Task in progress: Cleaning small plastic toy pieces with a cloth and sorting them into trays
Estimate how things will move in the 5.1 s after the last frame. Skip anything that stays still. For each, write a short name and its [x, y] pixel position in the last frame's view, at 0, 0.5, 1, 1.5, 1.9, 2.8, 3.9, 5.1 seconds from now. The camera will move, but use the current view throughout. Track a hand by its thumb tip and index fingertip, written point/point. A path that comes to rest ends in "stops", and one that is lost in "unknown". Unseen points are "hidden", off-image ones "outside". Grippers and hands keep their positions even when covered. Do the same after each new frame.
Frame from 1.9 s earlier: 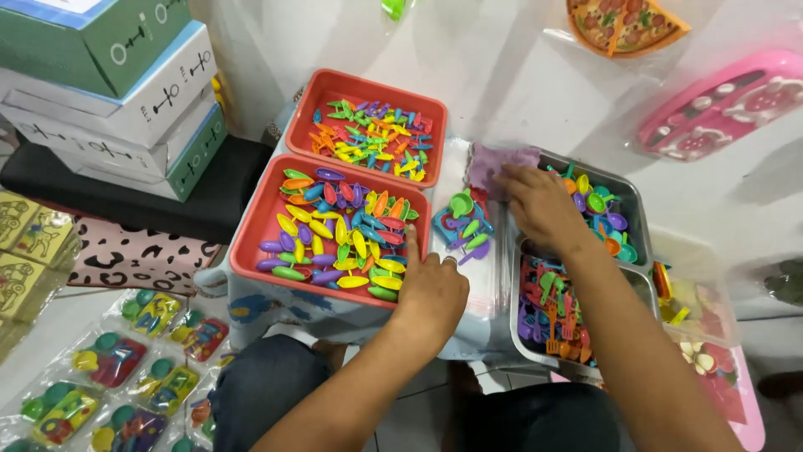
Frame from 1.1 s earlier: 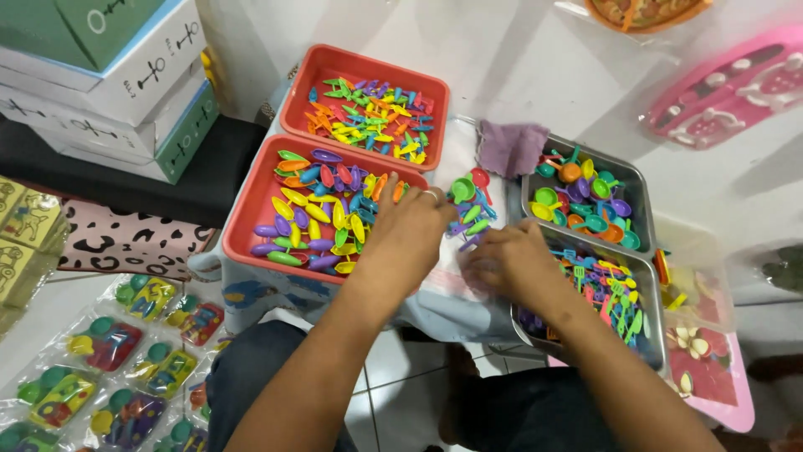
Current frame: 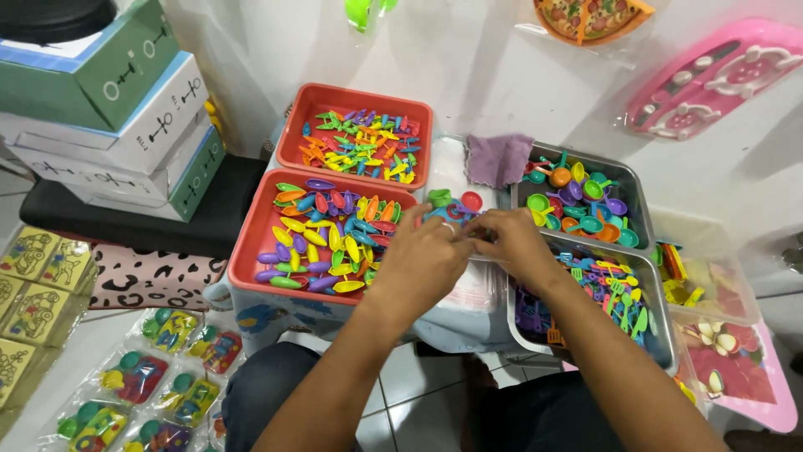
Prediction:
clear plastic bag: [472, 257] [477, 299] [476, 247] [472, 253] [476, 266] [469, 253] [444, 238] [474, 290]
blue toy stove: [449, 216] [449, 216] [449, 216] [449, 216] [449, 216] [449, 216] [526, 163] [531, 222]
left hand: [471, 248]/[469, 248] [453, 288]/[466, 284] [400, 197]/[419, 161] [460, 213]/[461, 197] [483, 237]/[489, 226] [453, 217]/[458, 209] [429, 198]/[435, 191] [505, 268]/[506, 254]
right hand: [463, 246]/[464, 236] [468, 251]/[442, 242] [483, 255]/[495, 222] [490, 252]/[522, 222] [505, 250]/[521, 222] [524, 218]/[546, 191] [527, 161]/[532, 147] [546, 231]/[555, 205]

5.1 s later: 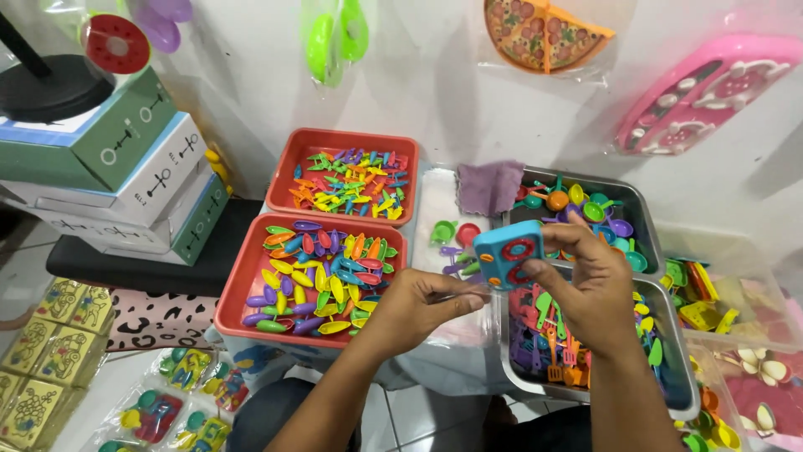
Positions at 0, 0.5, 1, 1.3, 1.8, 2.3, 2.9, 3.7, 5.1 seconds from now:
blue toy stove: [509, 254] [502, 264] [501, 273] [496, 273] [475, 285] [476, 289] [466, 284] [468, 314] [464, 289]
left hand: [484, 302]/[487, 287] [487, 304]/[491, 288] [489, 303]/[491, 299] [489, 303]/[496, 283] [481, 287]/[482, 288] [485, 284]/[488, 275] [473, 273]/[480, 251] [475, 289]/[480, 286] [457, 268]/[472, 259]
right hand: [525, 262]/[534, 235] [523, 262]/[528, 239] [519, 265]/[523, 244] [515, 264]/[514, 244] [488, 284]/[484, 262] [468, 309]/[477, 261] [492, 283]/[493, 250] [489, 308]/[485, 277] [491, 283]/[491, 249]

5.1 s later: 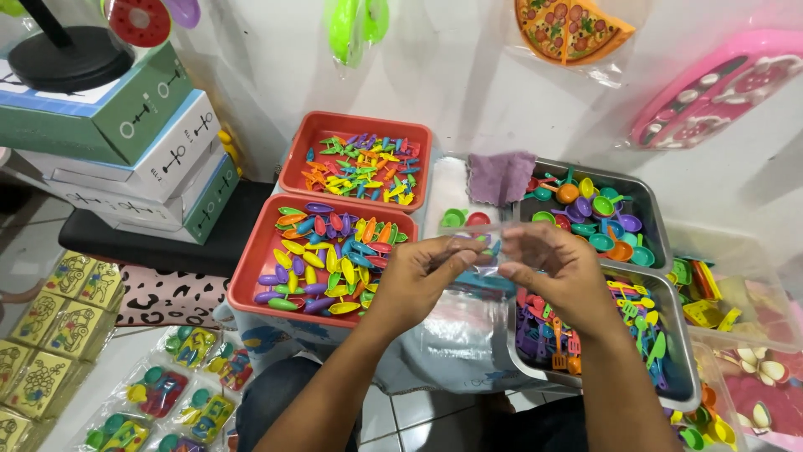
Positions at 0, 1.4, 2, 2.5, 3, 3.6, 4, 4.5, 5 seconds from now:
clear plastic bag: [467, 299] [505, 274] [502, 267] [501, 275] [489, 225] [468, 211] [496, 238] [465, 258] [457, 263]
blue toy stove: [479, 274] [499, 291] [492, 291] [494, 305] [477, 267] [464, 263] [477, 272] [442, 337] [446, 337]
left hand: [471, 254]/[486, 246] [498, 300]/[499, 297] [493, 297]/[492, 298] [499, 298]/[497, 305] [471, 243]/[480, 237] [446, 226]/[465, 223] [473, 259]/[490, 254] [461, 242]/[474, 237] [449, 236]/[460, 225]
right hand: [502, 271]/[504, 238] [509, 274]/[500, 267] [505, 271]/[496, 272] [491, 277]/[482, 282] [502, 270]/[499, 242] [479, 304]/[468, 261] [481, 300]/[479, 258] [464, 328]/[453, 309] [476, 270]/[483, 249]

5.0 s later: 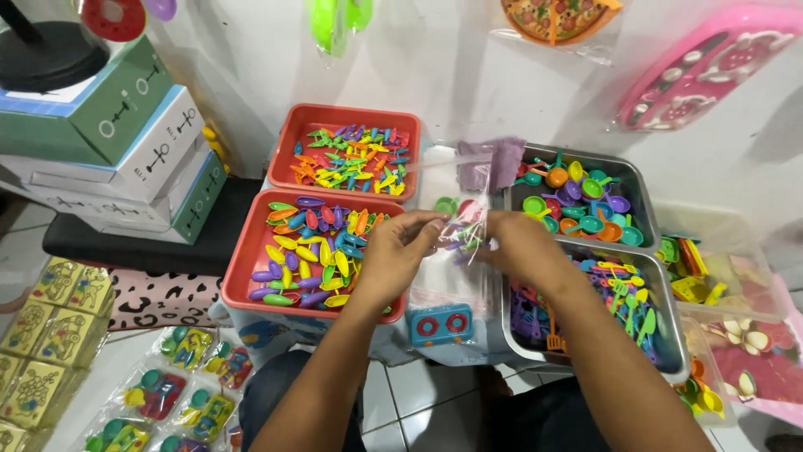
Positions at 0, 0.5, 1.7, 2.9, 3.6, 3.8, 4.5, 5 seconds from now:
clear plastic bag: [449, 251] [441, 255] [447, 262] [459, 297] [467, 287] [468, 283] [478, 261] [485, 243]
blue toy stove: [440, 325] [436, 327] [440, 330] [447, 341] [448, 340] [445, 340] [455, 328] [460, 314]
bunch of purple toy utensils: [464, 245] [455, 247] [532, 197] [542, 203] [508, 240] [502, 247] [503, 240] [496, 251]
left hand: [440, 225]/[450, 213] [433, 222]/[444, 212] [439, 226]/[452, 214] [483, 270]/[494, 264] [485, 275]/[496, 271] [482, 270]/[491, 261] [486, 304]/[495, 281] [487, 293]/[491, 283]
right hand: [468, 258]/[474, 237] [447, 250]/[454, 231] [576, 187]/[589, 162] [565, 202]/[582, 190] [511, 239]/[520, 217] [510, 232]/[509, 220] [501, 237]/[508, 222] [499, 237]/[499, 222]

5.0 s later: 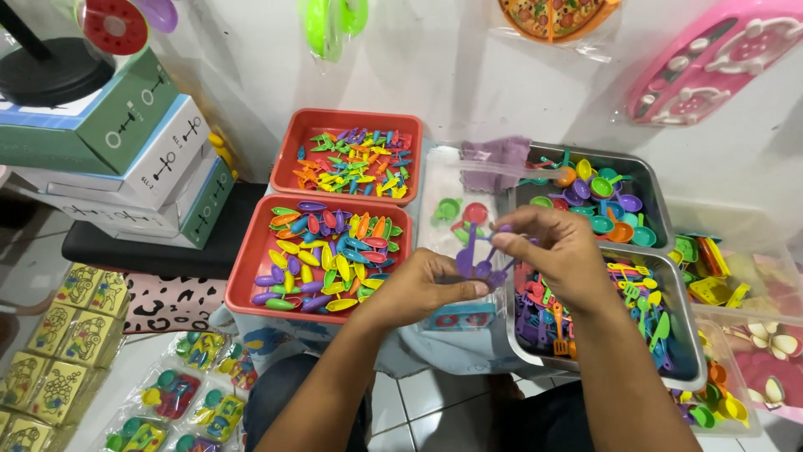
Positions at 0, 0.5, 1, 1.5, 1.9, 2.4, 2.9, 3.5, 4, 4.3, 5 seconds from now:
clear plastic bag: [484, 245] [507, 234] [523, 218] [500, 226] [491, 257] [490, 258] [496, 254] [497, 254] [496, 247] [500, 244] [486, 243]
blue toy stove: [459, 318] [475, 313] [477, 308] [477, 305] [478, 304] [477, 306] [475, 304] [474, 299] [477, 290] [478, 288] [474, 274]
bunch of purple toy utensils: [484, 256] [493, 266] [500, 247] [491, 264] [490, 263] [487, 255] [489, 257] [481, 259] [488, 250] [492, 251] [477, 246]
left hand: [487, 296]/[491, 285] [490, 300]/[498, 289] [486, 307]/[498, 288] [484, 304]/[493, 285] [486, 311]/[496, 283] [483, 323]/[496, 288] [481, 325]/[493, 288] [477, 320]/[490, 284] [479, 320]/[488, 278] [478, 315]/[486, 276] [478, 300]/[483, 255]
right hand: [499, 238]/[498, 224] [519, 233]/[516, 197] [509, 225]/[509, 217] [493, 251]/[494, 247] [489, 257]/[494, 252] [485, 255]/[491, 243] [521, 237]/[514, 221] [497, 252]/[497, 241] [504, 244]/[507, 230] [508, 237]/[507, 228] [496, 252]/[491, 243]

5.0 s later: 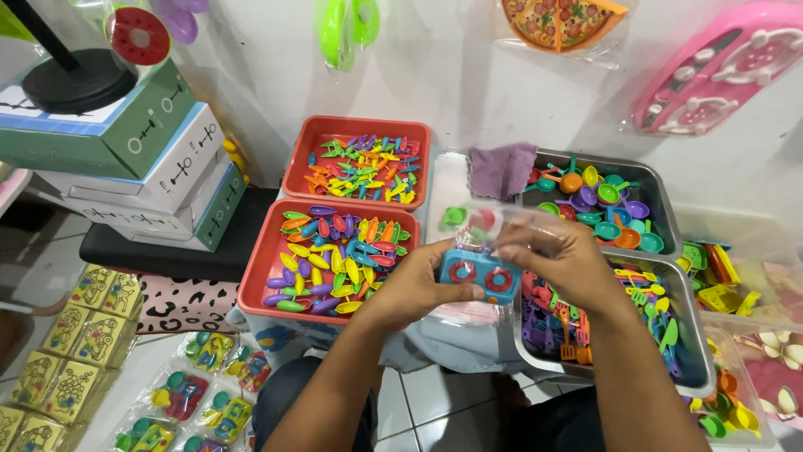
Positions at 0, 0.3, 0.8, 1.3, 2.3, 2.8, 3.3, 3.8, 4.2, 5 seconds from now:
clear plastic bag: [492, 246] [494, 232] [492, 225] [494, 236] [451, 271] [448, 273] [438, 277] [461, 300] [465, 310] [466, 310]
blue toy stove: [481, 276] [478, 274] [480, 268] [484, 277] [438, 343] [436, 345] [431, 345] [439, 349] [447, 350] [455, 351]
bunch of purple toy utensils: [483, 249] [485, 244] [481, 240] [486, 249] [445, 323] [444, 323] [440, 324] [450, 336] [457, 338] [460, 340]
pair of green toy vegetables: [473, 238] [473, 238] [473, 238] [473, 238] [473, 238] [473, 238] [533, 196] [534, 235] [515, 257] [479, 262]
left hand: [484, 302]/[489, 258] [481, 298]/[486, 246] [480, 294]/[481, 244] [483, 298]/[486, 257] [446, 228]/[460, 210] [444, 226]/[453, 209] [453, 231]/[463, 221] [496, 280]/[504, 268] [507, 289]/[514, 277] [498, 282]/[507, 274]
right hand: [502, 255]/[497, 246] [515, 248]/[512, 234] [505, 248]/[504, 233] [497, 249]/[496, 236] [488, 243]/[484, 227] [497, 232]/[489, 229] [548, 201]/[551, 179] [556, 237]/[555, 221] [529, 258]/[510, 246] [492, 271]/[481, 252]

